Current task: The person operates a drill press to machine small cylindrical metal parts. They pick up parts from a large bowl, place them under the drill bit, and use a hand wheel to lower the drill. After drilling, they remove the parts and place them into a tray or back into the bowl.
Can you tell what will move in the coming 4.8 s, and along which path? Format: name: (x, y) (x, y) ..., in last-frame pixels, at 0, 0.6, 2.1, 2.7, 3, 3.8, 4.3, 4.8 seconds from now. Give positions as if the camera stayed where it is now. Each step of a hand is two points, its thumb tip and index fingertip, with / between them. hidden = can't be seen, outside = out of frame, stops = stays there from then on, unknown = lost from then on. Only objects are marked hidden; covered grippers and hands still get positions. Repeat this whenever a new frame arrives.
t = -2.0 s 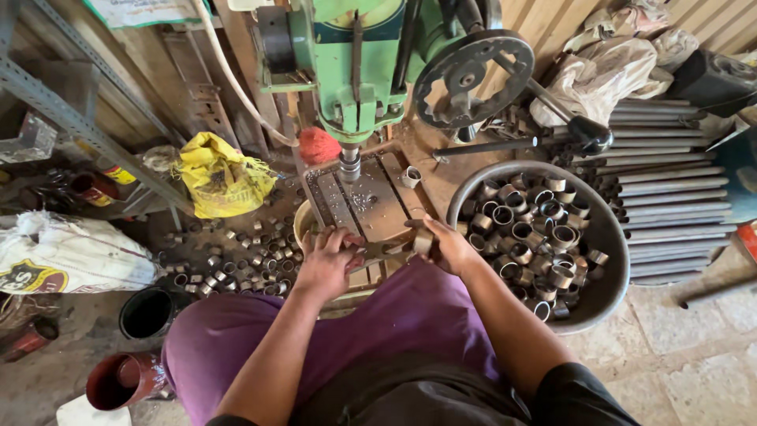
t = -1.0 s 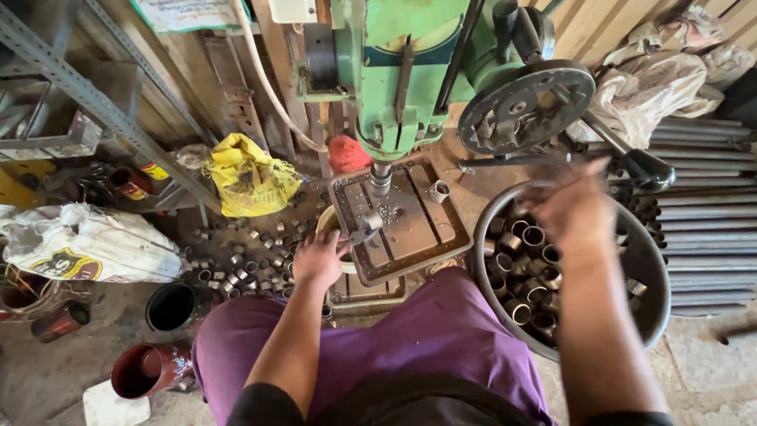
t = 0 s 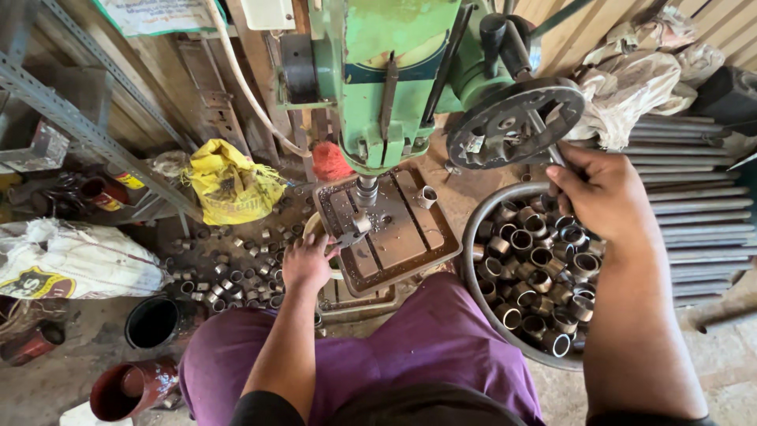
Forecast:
right hand: (550, 173)/(546, 148) (521, 175)/(526, 156) (508, 164)/(510, 164) (523, 29)/outside (566, 136)/(548, 140) (534, 174)/(538, 135) (576, 161)/(587, 131) (606, 202)/(742, 154)

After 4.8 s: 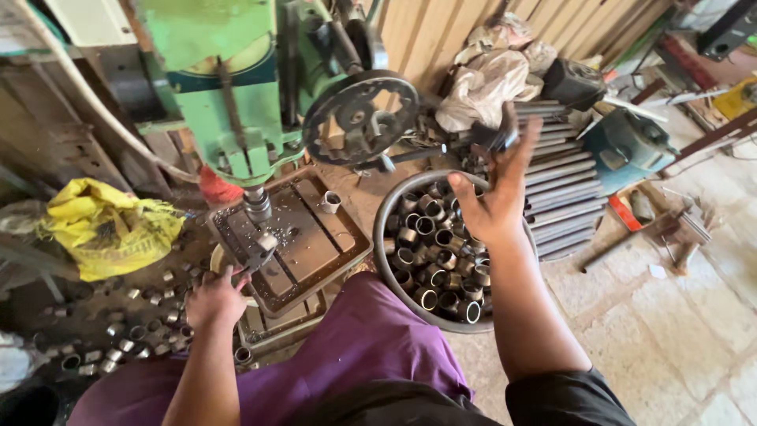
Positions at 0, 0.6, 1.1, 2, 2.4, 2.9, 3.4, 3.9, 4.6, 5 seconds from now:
metal pliers: (251, 266) (200, 288) (148, 321) (302, 287) (301, 289) (298, 289) (249, 271) (255, 267) stops
black hand wheel with feed levers: (358, 117) (358, 117) (358, 117) (358, 117) (358, 117) (358, 117) (358, 117) (369, 124) (376, 122) (376, 122)
short steel sleeve: (267, 241) (211, 251) hidden hidden hidden hidden hidden hidden hidden hidden
short steel sleeve: hidden hidden (458, 226) (339, 265) (333, 268) (327, 266) (266, 247) (273, 244) stops
left hand: (246, 285)/(230, 269) (190, 321)/(186, 304) (166, 329)/(143, 323) (290, 302)/(287, 288) (288, 303)/(288, 298) (277, 301)/(283, 291) (246, 280)/(233, 270) (253, 276)/(241, 267) stops
right hand: (454, 177)/(536, 123) (453, 234)/(469, 219) (450, 223)/(448, 206) (339, 247)/(343, 260) (334, 248)/(337, 261) (336, 241)/(339, 255) (482, 150)/(448, 154) (456, 131)/(453, 133) (429, 160)/(428, 140) (425, 160)/(426, 144)

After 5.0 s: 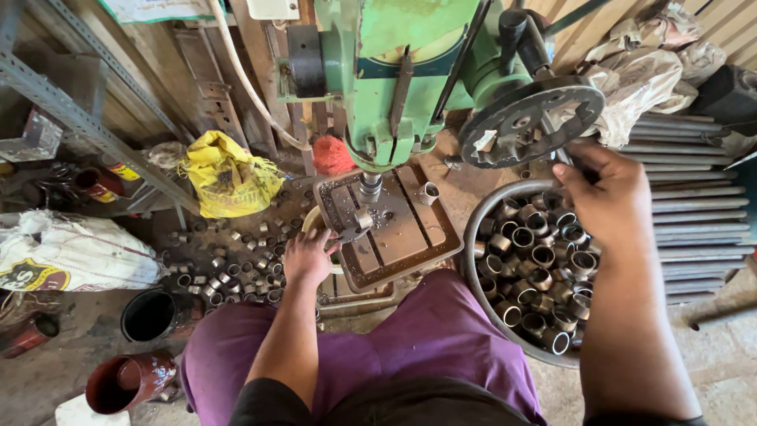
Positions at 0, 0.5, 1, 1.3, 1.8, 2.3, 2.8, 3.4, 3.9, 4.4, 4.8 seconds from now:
black hand wheel with feed levers: (524, 122) (521, 119) (523, 120) (523, 117) (525, 115) (522, 123) (517, 120) (512, 120) (515, 118) (510, 118) (507, 116)
right hand: (556, 169)/(561, 152) (535, 173)/(541, 158) (531, 173)/(540, 160) (529, 172)/(541, 159) (516, 169)/(522, 163) (539, 49)/(543, 26) (579, 99)/(556, 77) (537, 169)/(531, 160) (548, 164)/(550, 161) (534, 165)/(528, 150) (525, 167)/(528, 152)

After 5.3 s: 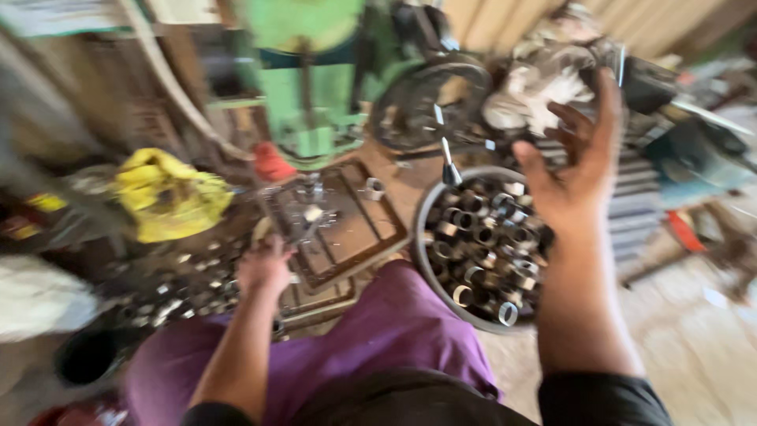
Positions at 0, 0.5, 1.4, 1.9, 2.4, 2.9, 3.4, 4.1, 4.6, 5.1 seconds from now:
metal pliers: (296, 237) (292, 235) (243, 272) (196, 284) (291, 275) (350, 269) (344, 276) (295, 246) stops
black hand wheel with feed levers: (428, 104) (428, 104) (428, 104) (428, 104) (428, 104) (428, 104) (428, 104) (423, 111) (445, 116) (444, 114)
short steel sleeve: (312, 215) (307, 210) (258, 230) hidden hidden hidden hidden hidden hidden hidden
short steel sleeve: hidden hidden (531, 262) (519, 241) (411, 247) (387, 253) (378, 257) (313, 224) stops
left hand: (289, 249)/(272, 243) (290, 251)/(270, 239) (248, 288)/(251, 277) (217, 295)/(205, 281) (271, 295)/(286, 277) (321, 310)/(341, 275) (317, 311)/(332, 285) (288, 257)/(279, 249) stops
right hand: (518, 147)/(592, 80) (601, 185)/(633, 164) (517, 256)/(535, 252) (521, 235)/(518, 236) (416, 234)/(409, 232) (388, 271)/(385, 240) (381, 282)/(377, 240) (561, 118)/(565, 113) (477, 158)/(477, 151) (471, 157)/(471, 143)

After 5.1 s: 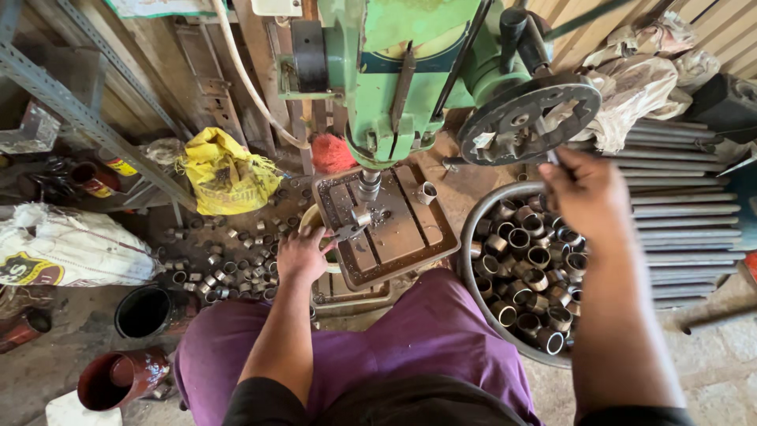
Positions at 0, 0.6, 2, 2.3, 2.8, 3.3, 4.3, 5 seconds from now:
right hand: (544, 168)/(544, 153) (526, 166)/(534, 148) (515, 163)/(520, 151) (521, 134)/(505, 137) (538, 14)/outside (578, 123)/(559, 125) (517, 158)/(519, 145) (620, 177)/(743, 108)

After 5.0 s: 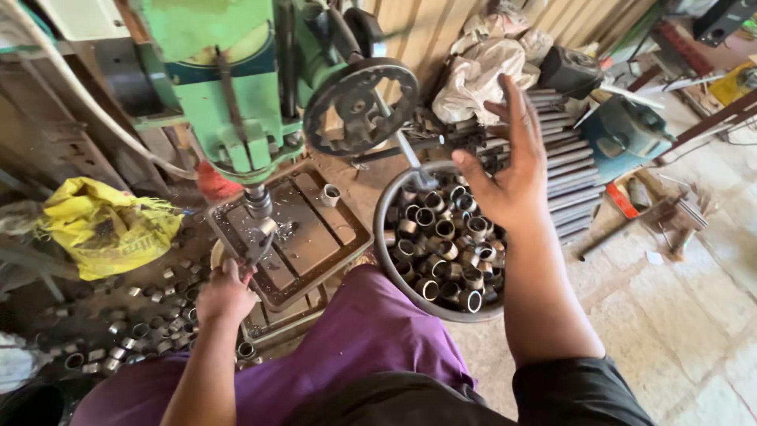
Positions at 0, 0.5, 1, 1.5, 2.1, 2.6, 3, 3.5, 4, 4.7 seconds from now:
metal pliers: (254, 254) (253, 252) (241, 275) (167, 318) (244, 287) (319, 285) (317, 279) (275, 271) (255, 263) (252, 262)
black hand wheel with feed levers: (358, 106) (358, 106) (358, 106) (358, 106) (358, 106) (358, 106) (358, 106) (358, 106) (359, 115) (378, 113)
short steel sleeve: (267, 226) (265, 224) (255, 245) (160, 298) hidden hidden hidden hidden hidden hidden
short steel sleeve: hidden hidden hidden (436, 205) (382, 212) (344, 236) (339, 240) (294, 244) (273, 240) (270, 237)
left hand: (247, 283)/(230, 272) (251, 280)/(228, 264) (234, 309)/(219, 284) (187, 321)/(175, 305) (245, 315)/(252, 303) (315, 321)/(317, 306) (313, 317)/(314, 298) (267, 290)/(261, 280) (251, 273)/(240, 266) (248, 274)/(239, 260)
right hand: (457, 150)/(518, 78) (464, 201)/(467, 192) (421, 224)/(417, 201) (441, 195)/(443, 198) (399, 203)/(380, 207) (357, 236)/(330, 233) (347, 239)/(324, 233) (380, 215)/(368, 208) (501, 96)/(483, 88) (417, 160)/(409, 141)

